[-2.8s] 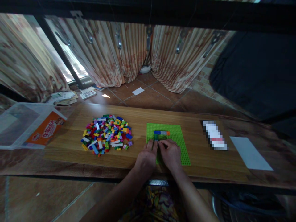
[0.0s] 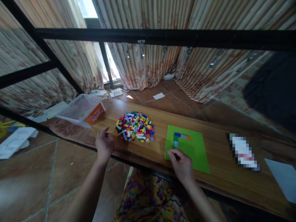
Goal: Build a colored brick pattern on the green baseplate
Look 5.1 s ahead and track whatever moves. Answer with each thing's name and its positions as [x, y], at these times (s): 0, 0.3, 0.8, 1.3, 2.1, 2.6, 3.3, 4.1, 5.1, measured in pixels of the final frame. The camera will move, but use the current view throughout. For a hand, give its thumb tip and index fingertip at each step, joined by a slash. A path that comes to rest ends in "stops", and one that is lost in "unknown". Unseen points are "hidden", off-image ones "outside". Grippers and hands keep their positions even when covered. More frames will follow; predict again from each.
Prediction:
dark blue brick: hidden hidden hidden hidden [150, 133] [151, 132] [173, 140] [180, 144] [180, 143]
left hand: [109, 134]/[108, 128] [110, 128]/[110, 121] [111, 128]/[112, 123] [112, 128]/[113, 123] [111, 128]/[113, 123] [111, 127]/[113, 123] [110, 127]/[111, 123] [173, 151]/[178, 144] [175, 152]/[178, 145]
right hand: [169, 152]/[167, 154] [153, 147]/[150, 147] [127, 140]/[126, 134] [127, 139]/[127, 138] [148, 142]/[148, 139] [153, 134]/[153, 132] [176, 143]/[173, 139] [182, 145]/[178, 143] [182, 146]/[179, 142]

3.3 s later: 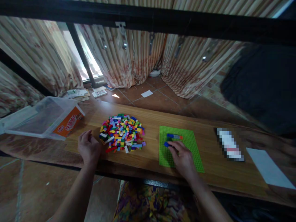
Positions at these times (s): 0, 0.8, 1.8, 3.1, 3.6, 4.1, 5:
dark blue brick: [166, 144] [174, 146] [174, 146] hidden [176, 148] stops
left hand: [92, 137]/[93, 131] [167, 155]/[172, 147] [169, 156]/[171, 148] [183, 160]/[181, 147] [152, 165]/[151, 151] [142, 166]/[140, 152] [139, 162]/[139, 153]
right hand: [170, 147]/[167, 143] [177, 148]/[172, 145] [176, 148]/[172, 145] [196, 146]/[190, 143] [207, 142]/[195, 134] [199, 137]/[189, 129] [194, 137]/[188, 131]

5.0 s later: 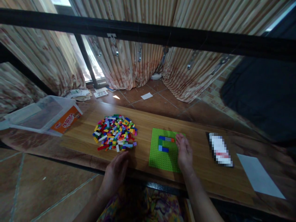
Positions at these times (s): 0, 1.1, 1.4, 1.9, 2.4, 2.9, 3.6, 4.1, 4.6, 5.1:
left hand: [127, 161]/[129, 153] [128, 161]/[131, 154] [127, 162]/[131, 155] [129, 162]/[132, 156] [129, 162]/[132, 157] [129, 162]/[132, 157] [128, 162]/[132, 158] [160, 164]/[163, 150] [145, 177]/[150, 163] [118, 168]/[122, 159]
right hand: [183, 140]/[179, 134] [166, 139]/[164, 140] [174, 136]/[171, 133] [178, 141]/[174, 140] [173, 141]/[171, 138] [174, 141]/[170, 139] [174, 141]/[171, 138] [173, 141]/[170, 138] [175, 141]/[172, 137] [130, 149]/[128, 146]

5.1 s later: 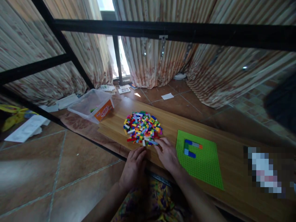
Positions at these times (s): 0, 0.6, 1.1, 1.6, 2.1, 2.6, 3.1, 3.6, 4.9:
dark blue brick: [154, 117] [154, 117] [154, 117] [160, 128] [172, 150] [196, 173] [200, 154] [201, 155] hidden
long pale blue brick: [154, 142] [162, 138] stops
left hand: [144, 160]/[148, 152] [131, 144]/[130, 136] [134, 142]/[135, 135] [135, 142]/[136, 135] [171, 155]/[172, 153] [190, 173]/[197, 173] [192, 153]/[196, 149] [198, 155]/[198, 155] [205, 167]/[206, 154]
right hand: [156, 145]/[153, 142] [163, 139]/[162, 137] [154, 119]/[151, 115] [155, 120]/[155, 119] [177, 151]/[174, 148] [202, 176]/[199, 172] [204, 156]/[202, 152] [204, 157]/[201, 151] [222, 161]/[215, 159]

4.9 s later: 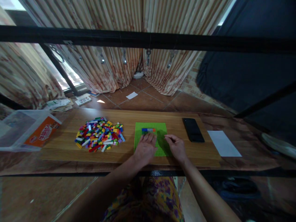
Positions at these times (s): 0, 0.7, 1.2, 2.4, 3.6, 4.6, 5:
small gray brick: hidden hidden hidden hidden [117, 116] [154, 133] [155, 133]
left hand: [157, 147]/[157, 137] [168, 161]/[161, 143] [142, 158]/[140, 144] [77, 145]/[75, 140] [78, 145]/[76, 140] [80, 142]/[77, 138] [81, 142]/[77, 139]
right hand: [166, 137]/[163, 138] [164, 140]/[162, 140] [169, 140]/[168, 139] [114, 147]/[111, 148] [118, 116]/[116, 115] [153, 134]/[155, 132] [154, 134]/[156, 133]

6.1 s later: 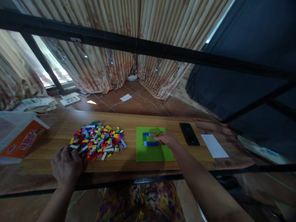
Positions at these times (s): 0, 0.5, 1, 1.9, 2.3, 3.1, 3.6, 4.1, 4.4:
small lilac brick: [121, 146] [121, 146] [122, 149] [147, 146] [156, 141] stops
left hand: [76, 148]/[72, 144] [73, 149]/[71, 145] [78, 147]/[72, 143] [95, 153]/[86, 145] [146, 151]/[147, 142] [155, 150]/[156, 141] [156, 150]/[158, 142] [156, 147]/[158, 142] [145, 142]/[148, 132]
right hand: [153, 139]/[158, 140] [158, 134]/[159, 139] [125, 152]/[121, 152] [147, 147]/[146, 147] [158, 142]/[155, 142] [163, 140]/[160, 140] [162, 142]/[157, 142] [163, 145]/[156, 142] [165, 140]/[161, 138]

